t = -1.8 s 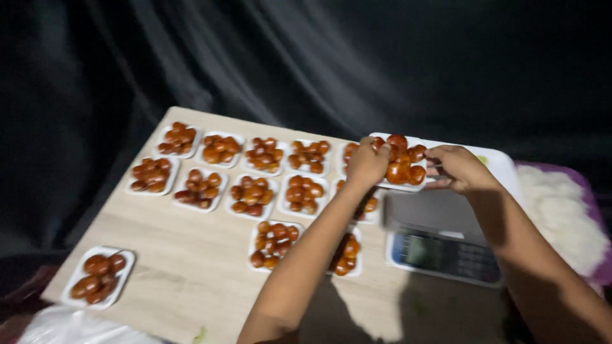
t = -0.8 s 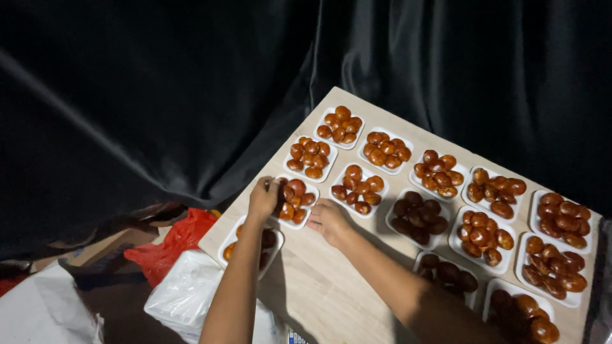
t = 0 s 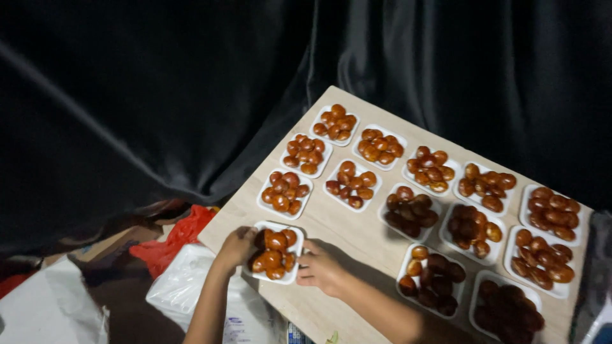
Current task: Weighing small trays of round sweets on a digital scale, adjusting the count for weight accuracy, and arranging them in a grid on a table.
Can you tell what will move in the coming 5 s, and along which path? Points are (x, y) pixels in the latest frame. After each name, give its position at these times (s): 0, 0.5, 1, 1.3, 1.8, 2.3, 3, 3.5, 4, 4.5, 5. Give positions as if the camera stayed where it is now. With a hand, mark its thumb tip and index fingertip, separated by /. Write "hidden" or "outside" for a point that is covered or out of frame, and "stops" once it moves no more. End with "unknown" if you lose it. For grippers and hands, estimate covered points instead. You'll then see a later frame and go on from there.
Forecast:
white tray of large brown sweets: (274, 253) (469, 264) outside outside outside stops
white tray of small brown sweets: (431, 280) (431, 280) (431, 280) (431, 280) (431, 280) (431, 280) (425, 268) (386, 260) (329, 222) (323, 214) (326, 220)
white tray of round brown sweets: (506, 310) (506, 310) (506, 310) (506, 310) (506, 310) (506, 310) (506, 310) (506, 310) (506, 310) (496, 297) (395, 263)
left hand: (255, 228)/(258, 233) (430, 230)/(421, 235) outside/(596, 244) outside/(596, 245) (455, 271)/(455, 269) (392, 305)/(389, 298) (384, 274)/(379, 274) (357, 267)/(349, 266) (308, 230)/(302, 232) (303, 230)/(302, 231) (351, 272)/(352, 269)
right hand: (297, 259)/(293, 246) (489, 277)/(479, 257) outside outside outside outside outside unknown

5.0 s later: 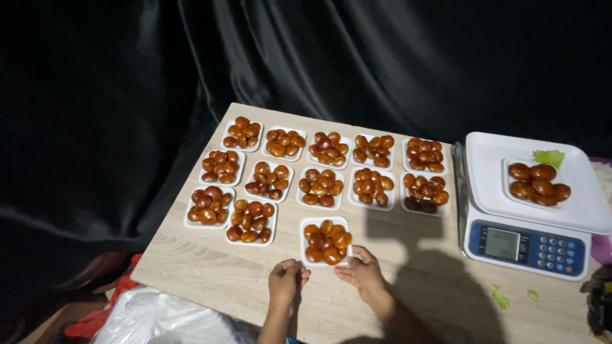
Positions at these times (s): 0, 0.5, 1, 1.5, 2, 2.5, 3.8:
white tray of large brown sweets: (536, 184) (536, 184) (536, 184) (526, 192) (504, 203) (369, 246) (361, 226)
white tray of round brown sweets: (326, 242) (304, 234) stops
left hand: (295, 265)/(296, 262) (279, 257)/(284, 258) (402, 244)/(400, 234) (503, 189)/(484, 173) (475, 197)/(458, 182) (347, 246)/(337, 234) outside
right hand: (348, 257)/(349, 249) (319, 264)/(318, 249) (514, 220)/(506, 216) (547, 194)/(548, 188) (521, 217)/(517, 196) (386, 248)/(379, 239) (393, 303)/(380, 294)

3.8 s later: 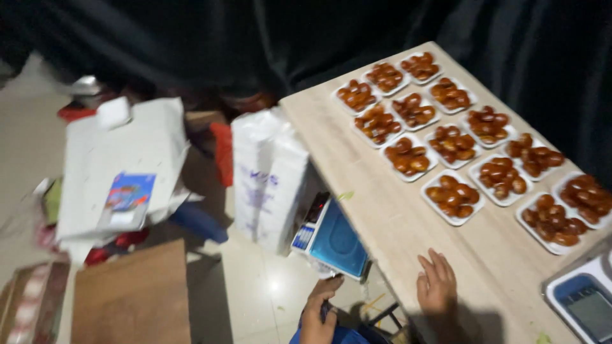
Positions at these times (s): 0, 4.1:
left hand: (330, 309)/(332, 295) outside
right hand: (424, 272)/(420, 257) (154, 298)/(144, 304)

